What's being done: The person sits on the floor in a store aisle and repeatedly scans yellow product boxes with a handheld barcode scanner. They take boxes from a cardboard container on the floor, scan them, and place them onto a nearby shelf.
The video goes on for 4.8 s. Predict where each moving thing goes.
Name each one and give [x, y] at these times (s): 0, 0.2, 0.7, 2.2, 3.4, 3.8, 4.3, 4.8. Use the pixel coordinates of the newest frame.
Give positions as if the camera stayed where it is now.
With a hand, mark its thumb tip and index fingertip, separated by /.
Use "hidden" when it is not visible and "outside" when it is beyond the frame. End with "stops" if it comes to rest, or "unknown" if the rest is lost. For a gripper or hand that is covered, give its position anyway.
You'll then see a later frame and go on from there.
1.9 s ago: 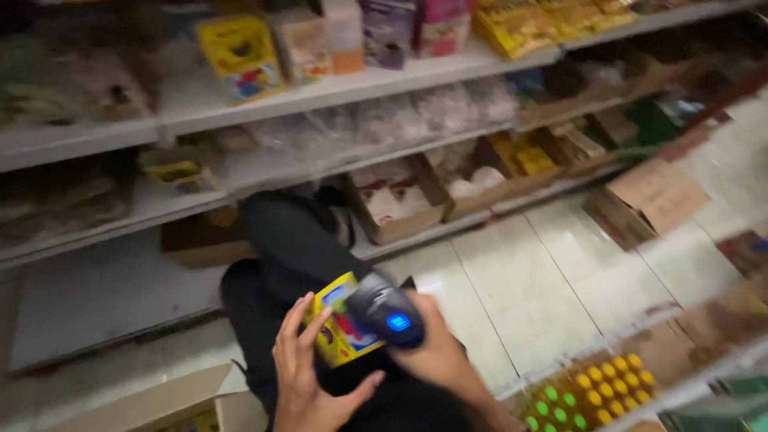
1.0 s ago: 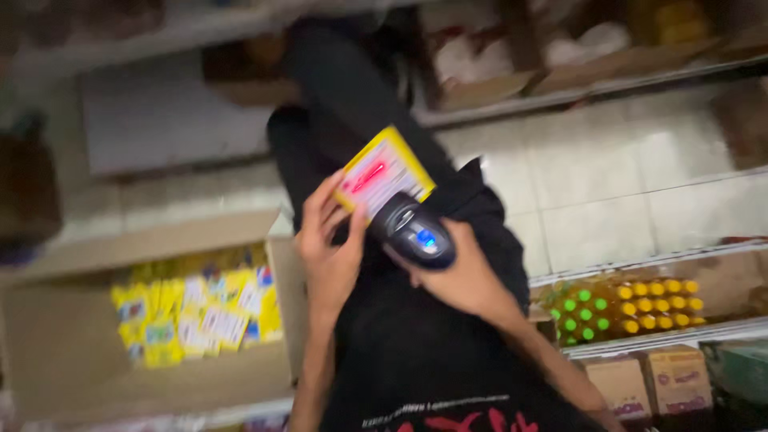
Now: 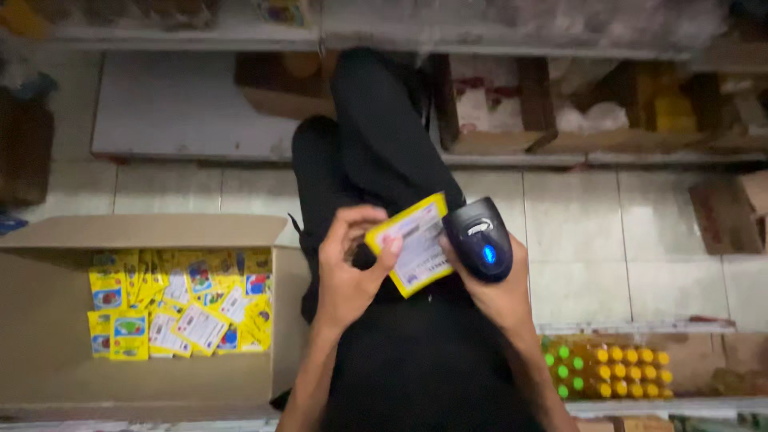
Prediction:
black handheld barcode scanner: [479, 240] [479, 240] [490, 221] [455, 222] [462, 130] [435, 64] [440, 83] [440, 132]
yellow agar-agar packet: [413, 245] [400, 254] [259, 288] [399, 217] outside outside hidden hidden
left hand: [395, 244]/[380, 222] [344, 242]/[347, 243] [292, 252]/[301, 258] [363, 190]/[361, 170] [374, 30]/outside outside outside [387, 89]/[352, 30]
right hand: [441, 249]/[454, 238] [442, 249]/[453, 235] [453, 236]/[455, 230] [439, 237]/[449, 215] [451, 148]/[454, 108] [459, 83]/[442, 38] [458, 95]/[446, 69] [429, 137]/[438, 90]

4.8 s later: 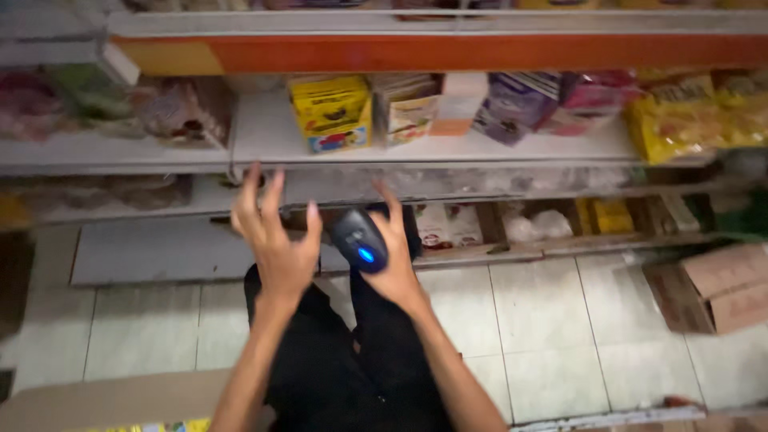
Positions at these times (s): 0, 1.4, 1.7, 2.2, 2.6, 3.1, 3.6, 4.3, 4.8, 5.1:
black handheld barcode scanner: [360, 241] outside outside outside outside [291, 379] [412, 330] [399, 335] [392, 333] [417, 330]
yellow agar-agar packet: hidden hidden hidden [197, 414] outside [225, 349] [346, 338] [230, 380] [332, 364] [350, 351]
left hand: [314, 209]/[278, 173] [216, 410]/[195, 404] [253, 393]/[237, 388] [232, 426]/[190, 408] outside/[151, 416] [201, 393]/[246, 331] [304, 381]/[303, 364] [209, 374]/[209, 364] [290, 354]/[287, 357] [311, 336]/[299, 336]
right hand: [351, 245]/[357, 210] outside outside outside outside [276, 403]/[289, 409] [364, 344]/[377, 333] [368, 346]/[370, 347] [361, 344]/[360, 331] [387, 358]/[388, 318]

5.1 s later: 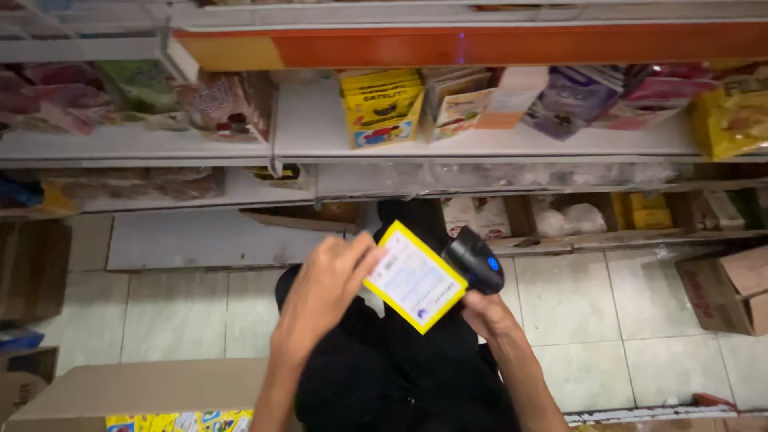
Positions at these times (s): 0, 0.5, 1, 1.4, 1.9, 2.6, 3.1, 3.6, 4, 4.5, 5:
black handheld barcode scanner: [475, 260] [515, 202] [496, 190] [509, 190] [494, 163] [462, 239] [391, 270] [411, 350] outside outside outside
yellow agar-agar packet: [414, 277] [432, 197] [420, 193] [427, 194] [425, 166] hidden hidden hidden hidden hidden hidden
yellow Satelit display box of packets: [382, 108] [386, 118] [413, 141] [423, 139] [438, 134] [415, 123] [402, 83] stops
left hand: [382, 254]/[368, 258] [368, 110]/[360, 71] [378, 146]/[384, 117] [380, 149]/[385, 127] [391, 150]/[393, 139] [395, 124]/[373, 80] [372, 275]/[336, 237] [354, 367]/[358, 358] [241, 408]/[229, 408] [283, 422]/[276, 403] [259, 399]/[250, 387]
right hand: [447, 287]/[443, 252] [454, 221]/[467, 193] [440, 205]/[451, 182] [454, 198]/[457, 181] [438, 165]/[456, 154] [425, 254]/[430, 256] [374, 291]/[375, 290] [393, 380]/[392, 365] outside outside outside

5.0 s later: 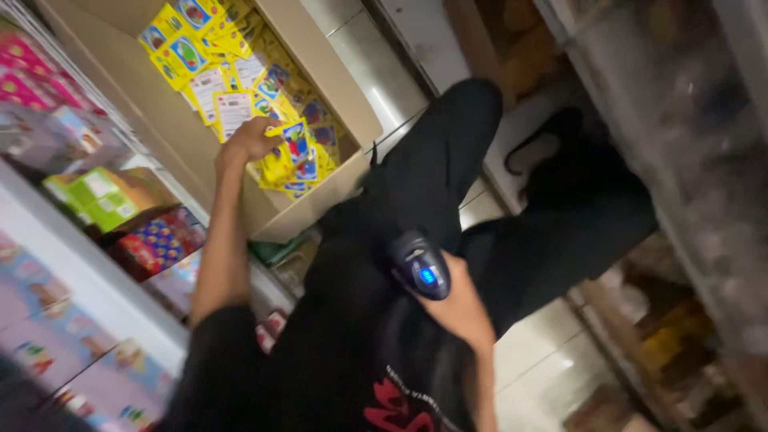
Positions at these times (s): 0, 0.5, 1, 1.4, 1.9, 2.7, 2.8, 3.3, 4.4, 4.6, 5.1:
black handheld barcode scanner: [420, 266] [526, 255] [614, 373] [640, 305] [664, 37] [689, 132] [681, 130] [737, 81] outside outside outside
yellow agar-agar packet: [288, 154] [446, 231] [533, 319] [618, 270] [601, 69] outside outside [647, 45] outside outside outside
left hand: [286, 144]/[280, 126] [439, 217]/[440, 209] [506, 276]/[518, 244] [515, 271]/[530, 239] [610, 116]/outside outside outside outside outside outside outside
right hand: [404, 281]/[412, 262] [497, 258]/[513, 235] [565, 333]/[574, 338] [613, 313]/[641, 306] [612, 51]/[618, 32] [636, 138]/[641, 152] [633, 136]/[634, 154] [663, 100]/[690, 70] outside [736, 20]/outside [753, 31]/outside

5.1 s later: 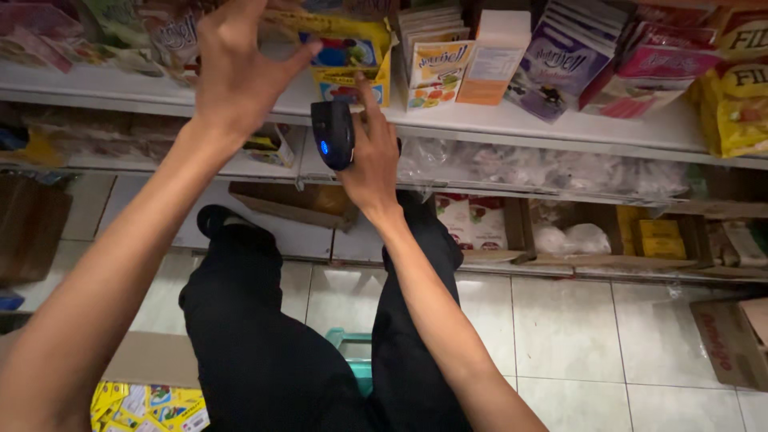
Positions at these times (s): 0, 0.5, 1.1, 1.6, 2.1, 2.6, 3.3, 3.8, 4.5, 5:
black handheld barcode scanner: [332, 134] [338, 139] [348, 142] [347, 140] [345, 128] [341, 151] [220, 286] [202, 407] [204, 401] [223, 306]
yellow agar-agar packet: [336, 42] [351, 20] [349, 39] [340, 47] [358, 21] hidden hidden hidden hidden hidden
yellow agar-agar packet: hidden hidden hidden hidden hidden hidden hidden hidden [190, 366] [136, 346]
left hand: [310, 44]/[289, 2] [329, 23]/[313, 3] [324, 29]/[314, 13] [326, 46]/[318, 18] [351, 76]/[346, 21] [291, 162]/[238, 106] [184, 381]/[162, 368] [216, 376]/[202, 373] [199, 389]/[188, 365] [139, 368]/[116, 342]
right hand: [337, 140]/[341, 111] [338, 145]/[344, 114] [347, 149]/[350, 117] [347, 144]/[348, 108] [342, 139]/[345, 109] [338, 152]/[345, 109] [189, 313]/[210, 284] outside [183, 431]/[200, 430] [207, 338]/[211, 341]

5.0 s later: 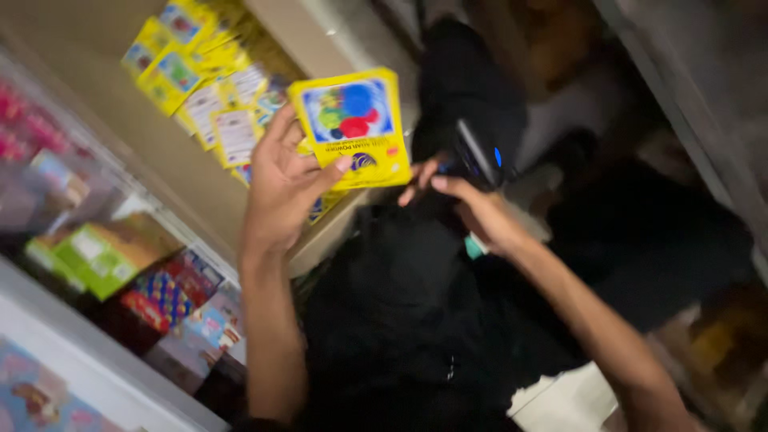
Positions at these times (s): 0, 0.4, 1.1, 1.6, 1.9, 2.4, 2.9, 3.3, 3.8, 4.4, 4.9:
black handheld barcode scanner: [480, 156] [585, 129] outside outside outside [709, 155] [621, 162] [686, 136] [739, 121] outside [742, 37]
yellow agar-agar packet: [352, 128] [491, 141] [561, 148] [570, 123] [556, 158] [555, 122] [591, 106] [593, 146] [622, 129] outside outside
left hand: [349, 162]/[321, 100] [498, 181]/[485, 132] [539, 107]/[545, 113] [547, 105]/[549, 105] [547, 122]/[551, 124] [551, 83]/[547, 83] [563, 119]/[598, 76] [567, 135]/[583, 80] [590, 198]/[660, 154] outside outside
right hand: [434, 179]/[423, 179] [542, 158]/[539, 147] [732, 152]/[715, 160] [741, 160]/[737, 164] [726, 170]/[729, 169] [670, 166]/[656, 178] [595, 184]/[590, 187] [644, 152]/[659, 139] [669, 122]/[684, 131] outside [734, 75]/outside

